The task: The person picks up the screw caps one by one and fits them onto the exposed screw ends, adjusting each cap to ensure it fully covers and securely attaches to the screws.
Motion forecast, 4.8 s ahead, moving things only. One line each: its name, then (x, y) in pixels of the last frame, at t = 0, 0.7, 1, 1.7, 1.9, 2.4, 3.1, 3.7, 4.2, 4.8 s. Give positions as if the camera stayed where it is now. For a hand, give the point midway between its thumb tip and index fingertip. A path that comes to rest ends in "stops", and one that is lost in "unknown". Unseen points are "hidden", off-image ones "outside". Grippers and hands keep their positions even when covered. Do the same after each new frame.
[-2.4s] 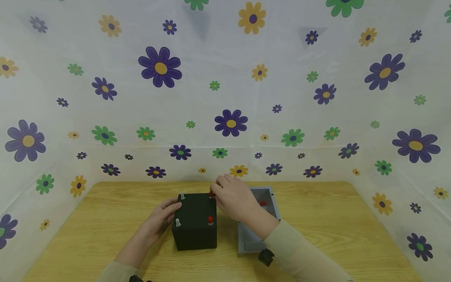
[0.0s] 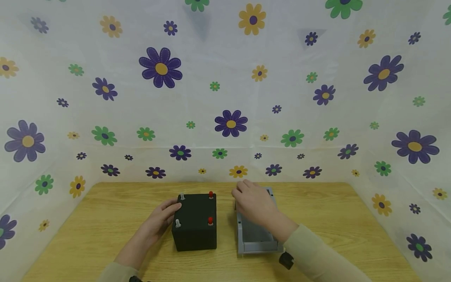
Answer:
right hand: (229, 194) (234, 196) (237, 198) (241, 200) (242, 200) (245, 203) (249, 204) (253, 207) stops

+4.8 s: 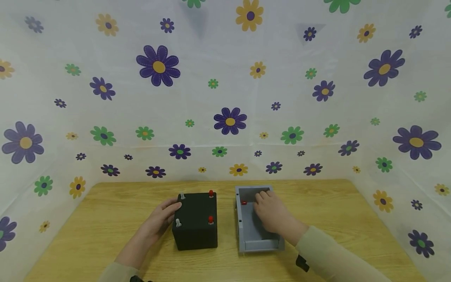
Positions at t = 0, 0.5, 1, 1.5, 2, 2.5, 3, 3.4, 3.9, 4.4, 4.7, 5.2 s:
right hand: (252, 207) (253, 207) (254, 206) (255, 208) (253, 207) (249, 208) (244, 203) (241, 201) (237, 196) (232, 192) (227, 191) (221, 189)

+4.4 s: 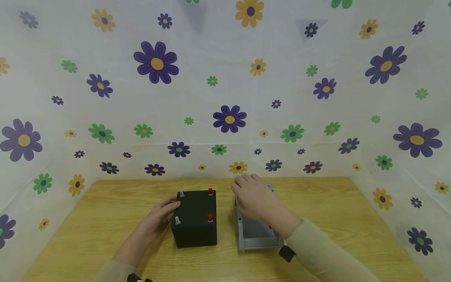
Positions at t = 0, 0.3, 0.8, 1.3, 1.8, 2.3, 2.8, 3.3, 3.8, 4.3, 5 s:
red screw cap: hidden hidden hidden (222, 193) (217, 195) (210, 197) (201, 201) (195, 204) (191, 207) (186, 210) (181, 211)
right hand: (231, 191) (227, 190) (220, 187) (217, 188) (211, 188) (205, 192) (195, 197) (190, 200) (186, 202) (181, 206) (176, 208)

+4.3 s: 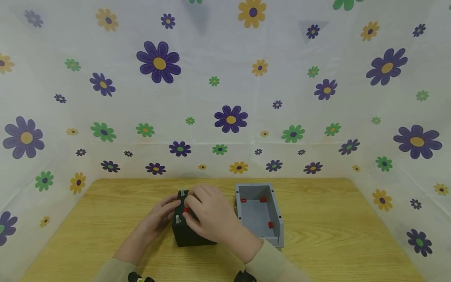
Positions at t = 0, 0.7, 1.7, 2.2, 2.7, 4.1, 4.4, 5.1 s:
red screw cap: (187, 209) (182, 210) (175, 214) (175, 213) (176, 215) stops
right hand: (182, 205) (177, 207) (170, 208) (170, 207) (172, 210) (177, 209) (181, 206) (199, 194)

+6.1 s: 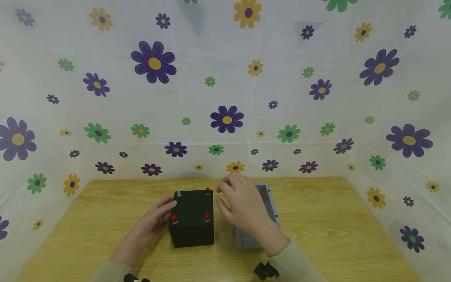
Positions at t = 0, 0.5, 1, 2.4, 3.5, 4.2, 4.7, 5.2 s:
right hand: (212, 191) (219, 191) (225, 195) (235, 199) (242, 207) (245, 211) (248, 216) (248, 216)

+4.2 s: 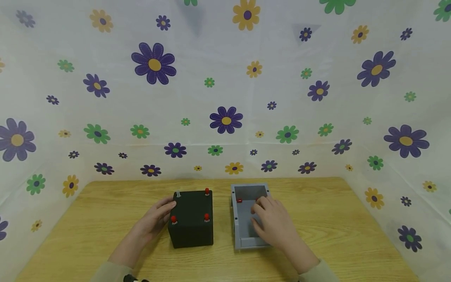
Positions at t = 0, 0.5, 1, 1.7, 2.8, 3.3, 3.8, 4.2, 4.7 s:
right hand: (244, 212) (248, 216) (248, 216) (249, 214) (249, 211) (250, 211) (251, 210) (252, 210) (255, 213)

